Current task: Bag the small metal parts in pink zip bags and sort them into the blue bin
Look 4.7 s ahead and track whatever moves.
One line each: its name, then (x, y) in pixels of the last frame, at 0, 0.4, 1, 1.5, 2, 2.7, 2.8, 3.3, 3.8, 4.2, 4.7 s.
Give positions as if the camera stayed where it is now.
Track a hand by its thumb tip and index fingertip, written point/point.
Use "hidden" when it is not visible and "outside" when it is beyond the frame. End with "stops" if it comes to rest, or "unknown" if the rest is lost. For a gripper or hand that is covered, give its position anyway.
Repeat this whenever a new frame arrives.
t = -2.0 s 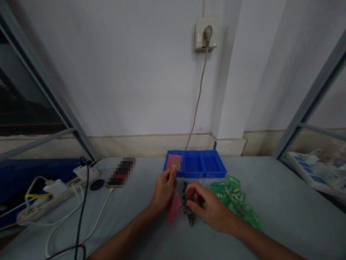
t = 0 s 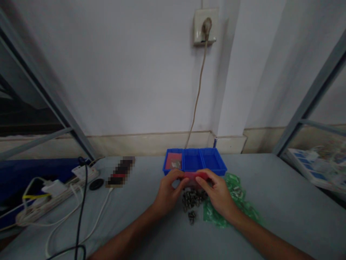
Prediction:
pink zip bag with metal parts: (193, 180) (194, 187) (195, 188) (195, 186) (195, 185) (193, 180) (194, 180) (193, 171) (192, 171) (192, 171) (192, 174)
left hand: (188, 178)/(188, 181) (188, 180)/(189, 179) (187, 180)/(188, 180) (185, 179)/(186, 175) (189, 185)/(194, 181) (187, 178)/(190, 182) (186, 179)/(190, 184) (183, 183)/(193, 173) (185, 181)/(192, 173) (186, 182)/(191, 172) (185, 178)/(187, 173)
right hand: (197, 176)/(194, 176) (198, 175)/(194, 176) (199, 175)/(194, 176) (199, 173)/(195, 175) (199, 173)/(198, 169) (199, 174)/(201, 171) (200, 172)/(201, 173) (202, 170)/(200, 173) (201, 171)/(203, 165) (202, 172)/(201, 166) (204, 172)/(197, 172)

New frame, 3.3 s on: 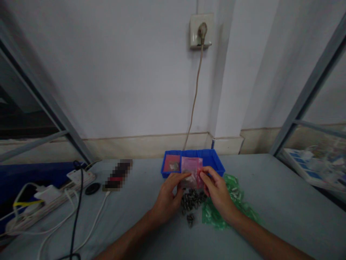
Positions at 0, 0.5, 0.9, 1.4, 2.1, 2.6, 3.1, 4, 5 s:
pink zip bag with metal parts: (191, 173) (190, 173) (190, 173) (190, 176) (190, 173) (192, 178) (185, 179) (191, 178) (189, 172)
left hand: (181, 186)/(191, 175) (183, 184)/(190, 175) (184, 184)/(189, 174) (183, 180)/(186, 175) (191, 191)/(189, 179) (180, 181)/(190, 175) (182, 179)/(182, 174) (190, 187)/(194, 185) (178, 182)/(189, 173)
right hand: (200, 172)/(199, 175) (199, 173)/(201, 167) (200, 174)/(199, 168) (202, 174)/(195, 174) (192, 190)/(190, 177) (197, 178)/(195, 170) (197, 177)/(194, 185) (196, 180)/(195, 181) (201, 171)/(197, 176)

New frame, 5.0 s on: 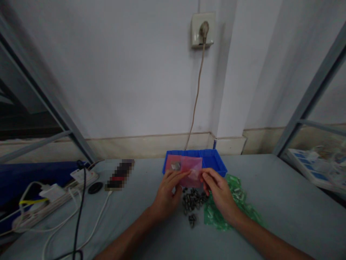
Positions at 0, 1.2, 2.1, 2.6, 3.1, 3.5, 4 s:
pink zip bag with metal parts: (191, 172) (189, 175) (173, 163) stops
left hand: (180, 182)/(191, 173) (184, 177)/(185, 171) (176, 169)/(168, 156) (178, 170)/(172, 160) (176, 169)/(172, 158) (176, 170)/(171, 157) (180, 173)/(178, 157)
right hand: (203, 172)/(199, 176) (197, 178)/(192, 174) (196, 180)/(191, 177) (196, 181)/(192, 180) (196, 182)/(192, 181) (195, 182)/(192, 182) (196, 182)/(193, 179)

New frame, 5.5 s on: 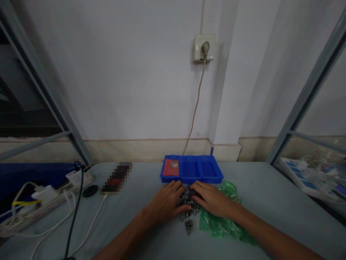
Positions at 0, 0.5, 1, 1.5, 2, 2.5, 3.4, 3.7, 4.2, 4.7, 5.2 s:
small metal part: hidden hidden hidden hidden (208, 179) (200, 173) (204, 173) (204, 173) (204, 172) (203, 173) (202, 173)
left hand: (191, 209)/(187, 194) (183, 196)/(183, 193) (184, 197)/(185, 194) (183, 194)/(184, 193) (183, 193)/(182, 193) (182, 194)/(181, 193) (179, 193)/(176, 193) (179, 194)/(177, 194) (182, 202)/(184, 203) (181, 201)/(184, 199) (184, 199)/(188, 195)
right hand: (193, 198)/(191, 194) (197, 192)/(193, 190) (197, 192)/(194, 193) (198, 190)/(195, 191) (202, 178)/(201, 178) (199, 171)/(197, 171) (205, 176)/(201, 171) (205, 176)/(202, 171) (205, 175)/(203, 170) (204, 175)/(202, 171) (203, 176)/(200, 173)

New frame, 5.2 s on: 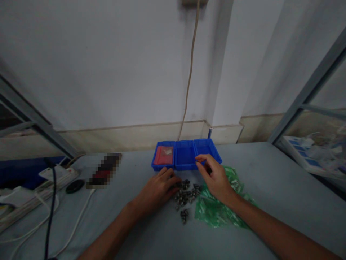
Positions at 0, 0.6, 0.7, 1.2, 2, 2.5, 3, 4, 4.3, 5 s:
left hand: (179, 188)/(182, 183) (178, 185)/(179, 185) (177, 187)/(181, 185) (179, 188)/(181, 187) (185, 190)/(186, 181) (182, 187)/(185, 182) (183, 183)/(182, 183) (186, 191)/(187, 188) (184, 192)/(186, 188) (180, 183)/(179, 183)

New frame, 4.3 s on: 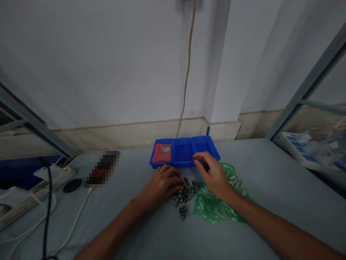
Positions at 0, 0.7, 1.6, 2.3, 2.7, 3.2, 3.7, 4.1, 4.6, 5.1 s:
left hand: (183, 189)/(184, 185) (179, 180)/(178, 180) (167, 177)/(165, 178) (171, 177)/(170, 176) (183, 189)/(186, 183) (181, 183)/(180, 179) (184, 183)/(185, 179) (184, 182)/(187, 178) (186, 185)/(189, 179) (186, 185)/(187, 181)

